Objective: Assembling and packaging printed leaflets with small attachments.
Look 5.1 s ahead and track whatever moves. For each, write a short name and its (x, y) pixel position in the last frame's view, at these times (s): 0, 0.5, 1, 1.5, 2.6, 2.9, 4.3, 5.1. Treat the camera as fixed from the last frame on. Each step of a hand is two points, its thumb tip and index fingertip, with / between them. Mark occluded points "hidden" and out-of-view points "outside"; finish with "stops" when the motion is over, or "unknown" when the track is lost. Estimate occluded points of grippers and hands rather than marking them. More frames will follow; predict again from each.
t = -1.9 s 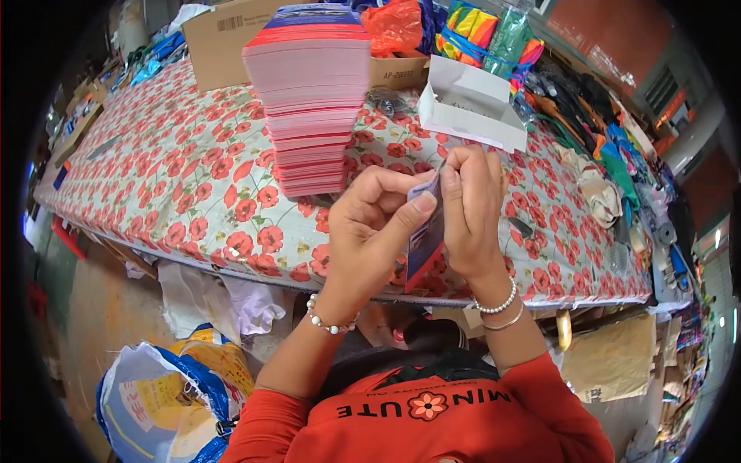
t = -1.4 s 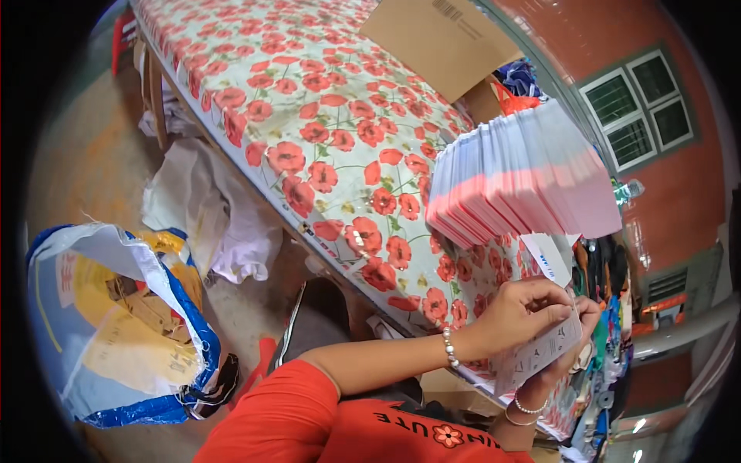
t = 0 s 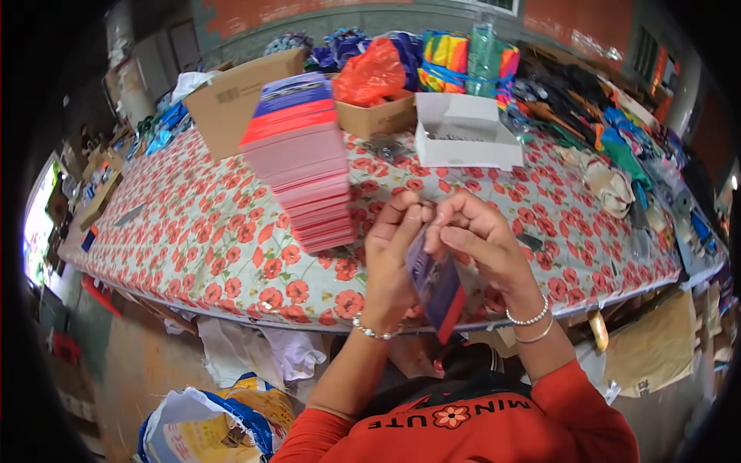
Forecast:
blue and red printed leaflet: (435, 284) (439, 288) (432, 297) (442, 296) (447, 280) (449, 285) (233, 457) hidden
black string fastener: (427, 208) (475, 222) (465, 221) (461, 231) (462, 259) (462, 266) hidden hidden
left hand: (416, 214)/(416, 195) (456, 228)/(459, 208) (457, 243)/(456, 225) (435, 240)/(434, 223) (449, 273)/(424, 207) (453, 274)/(435, 211) outside/(179, 457) (386, 304)/(398, 284)
right hand: (446, 230)/(439, 224) (486, 227)/(481, 218) (481, 226)/(464, 208) (468, 235)/(461, 224) (458, 265)/(452, 256) (458, 269)/(452, 263) (340, 313)/(316, 301) (472, 131)/(473, 130)

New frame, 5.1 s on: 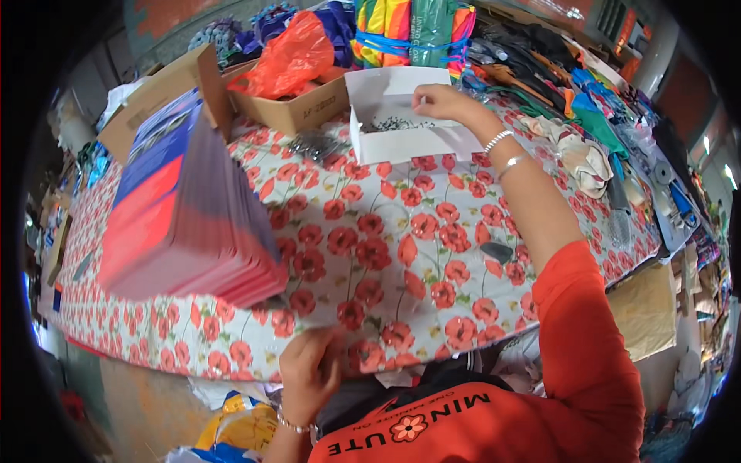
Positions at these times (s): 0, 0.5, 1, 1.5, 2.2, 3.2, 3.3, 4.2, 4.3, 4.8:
white cardboard box: (408, 118) (405, 123) (429, 125) (430, 138) (419, 121) (433, 197) (436, 197) (460, 76) (451, 77) (425, 155)
pile of black string fasteners: (396, 124) (396, 124) (403, 139) (409, 149) (406, 127) hidden hidden (432, 205) stops
left hand: (333, 352)/(340, 332) (322, 349)/(326, 332) (325, 348)/(330, 333) (371, 168)/(359, 151) (353, 140)/(349, 133) (361, 181)/(346, 157) (351, 172)/(346, 154) (351, 214)/(348, 195) (354, 213)/(353, 195) (352, 210)/(354, 193)
right hand: (416, 111)/(417, 108) (401, 107)/(403, 105) (413, 176)/(407, 166) (416, 185)/(403, 175) (440, 156)/(430, 155) (487, 185)/(505, 156) (491, 185)/(512, 152) (511, 115)/(504, 123) (506, 105)/(498, 114) (472, 138)/(496, 102)

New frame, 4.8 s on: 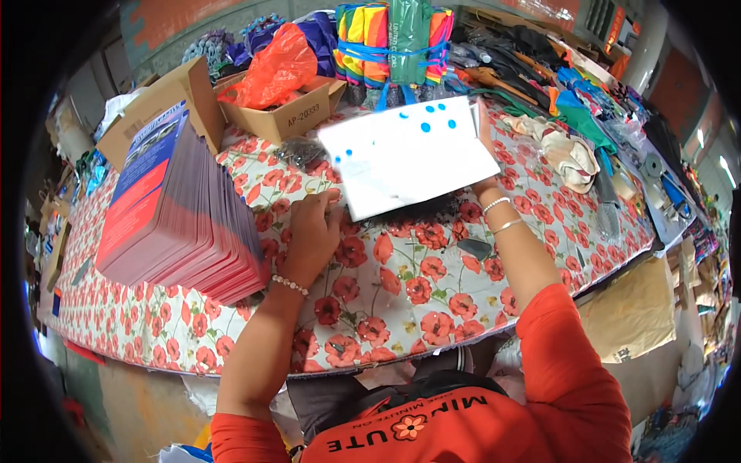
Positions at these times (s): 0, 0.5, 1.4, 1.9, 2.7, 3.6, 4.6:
white cardboard box: (408, 156) (414, 94) (403, 113) (410, 103) (448, 70) (501, 101) (494, 110)
left hand: (337, 212)/(338, 195) (338, 194)/(344, 176) (441, 172)/(450, 159) (389, 201)/(403, 197) (380, 253)/(386, 242) (379, 254)/(387, 243) (383, 251)/(391, 237)
right hand: (454, 137)/(477, 101) (483, 112)/(490, 90) (508, 99)/(491, 85) (505, 94)/(493, 91) (498, 91)/(491, 93) (522, 122)/(523, 123) (365, 123)/(368, 125)

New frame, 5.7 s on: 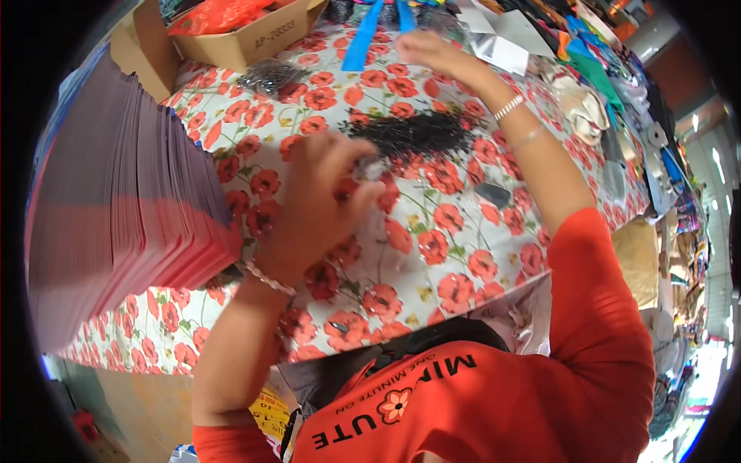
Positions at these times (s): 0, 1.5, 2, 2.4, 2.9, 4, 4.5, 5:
blue and red printed leaflet: (53, 173) (53, 173) (53, 173) (53, 173) (53, 173) (80, 129) hidden (417, 382)
pile of black string fasteners: (410, 133) (410, 133) (410, 133) (487, 136) (505, 146) stops
black string fastener: hidden hidden hidden (536, 162) (510, 175) hidden (566, 341) (440, 284)
left hand: (375, 193)/(370, 149) (401, 186)/(407, 173) (395, 186)/(394, 173) (474, 163)/(469, 118) (505, 175)/(494, 140) unknown
right hand: (400, 55)/(411, 58) (528, 176)/(514, 154) (504, 177)/(506, 175) (539, 157)/(534, 161) (527, 177)/(523, 177) (347, 311)/(348, 305) (564, 349)/(559, 336) (444, 304)/(444, 281)

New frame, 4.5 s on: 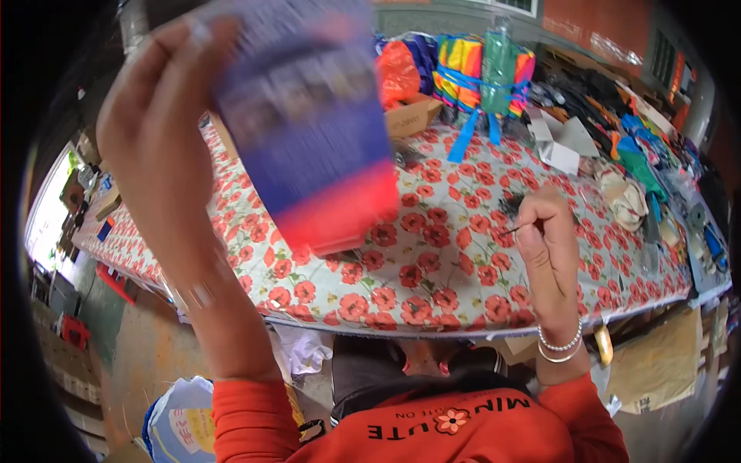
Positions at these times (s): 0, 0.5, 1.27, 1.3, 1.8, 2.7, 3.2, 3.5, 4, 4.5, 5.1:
blue and red printed leaflet: (310, 127) (456, 292) (458, 292) (455, 287) (448, 297) (427, 335) (450, 284) (454, 302) (447, 303) (461, 325) (232, 400)
black string fastener: (518, 228) (471, 220) (455, 232) (456, 232) (450, 228) (462, 244) (474, 250) (466, 270) (463, 283) (460, 289) hidden
left hand: (219, 32)/(227, 28) (426, 260)/(424, 239) (431, 264)/(439, 244) (429, 261)/(438, 242) (410, 227)/(428, 225) (440, 244)/(447, 233) (432, 248)/(439, 236) (440, 285)/(449, 270) (445, 293)/(433, 228) (448, 298)/(464, 234) (186, 414)/(185, 395)
right hand: (517, 231)/(513, 225) (472, 231)/(473, 222) (467, 233)/(464, 225) (467, 235)/(463, 228) (452, 252)/(447, 248) (477, 251)/(467, 235) (475, 254)/(473, 240) (464, 276)/(464, 262) (464, 286)/(463, 277) (463, 302)/(461, 288) (452, 254)/(438, 247)

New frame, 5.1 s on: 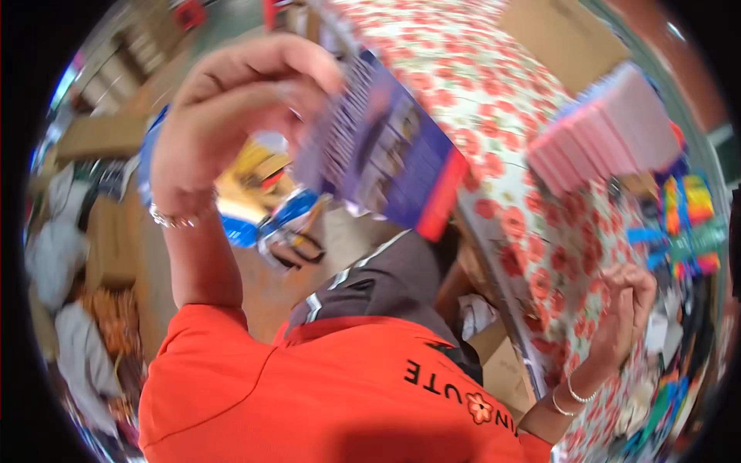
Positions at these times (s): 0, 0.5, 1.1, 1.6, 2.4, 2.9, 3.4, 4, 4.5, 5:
blue and red printed leaflet: (629, 76) (629, 76) (629, 76) (629, 76) (629, 76) (629, 76) (634, 78) (640, 81) (691, 178) (589, 271)
black string fastener: hidden hidden hidden hidden hidden (636, 284) hidden hidden hidden (641, 244)
left hand: (297, 96)/(334, 80) (208, 143)/(214, 139) (398, 176)/(441, 183) (607, 283)/(610, 288) (617, 254)/(611, 254) (622, 276)/(619, 276) (703, 170)/(714, 163) (632, 31)/(625, 31) (661, 112)/(673, 91) (597, 244)/(623, 224)
right hand: (624, 291)/(623, 276) (576, 271)/(570, 265) (626, 315)/(631, 313) (630, 308)/(631, 307) (616, 312)/(622, 310) (633, 295)/(639, 283) (642, 306)/(638, 298) (613, 300)/(609, 297) (659, 304)/(663, 302) (632, 258)/(634, 255)

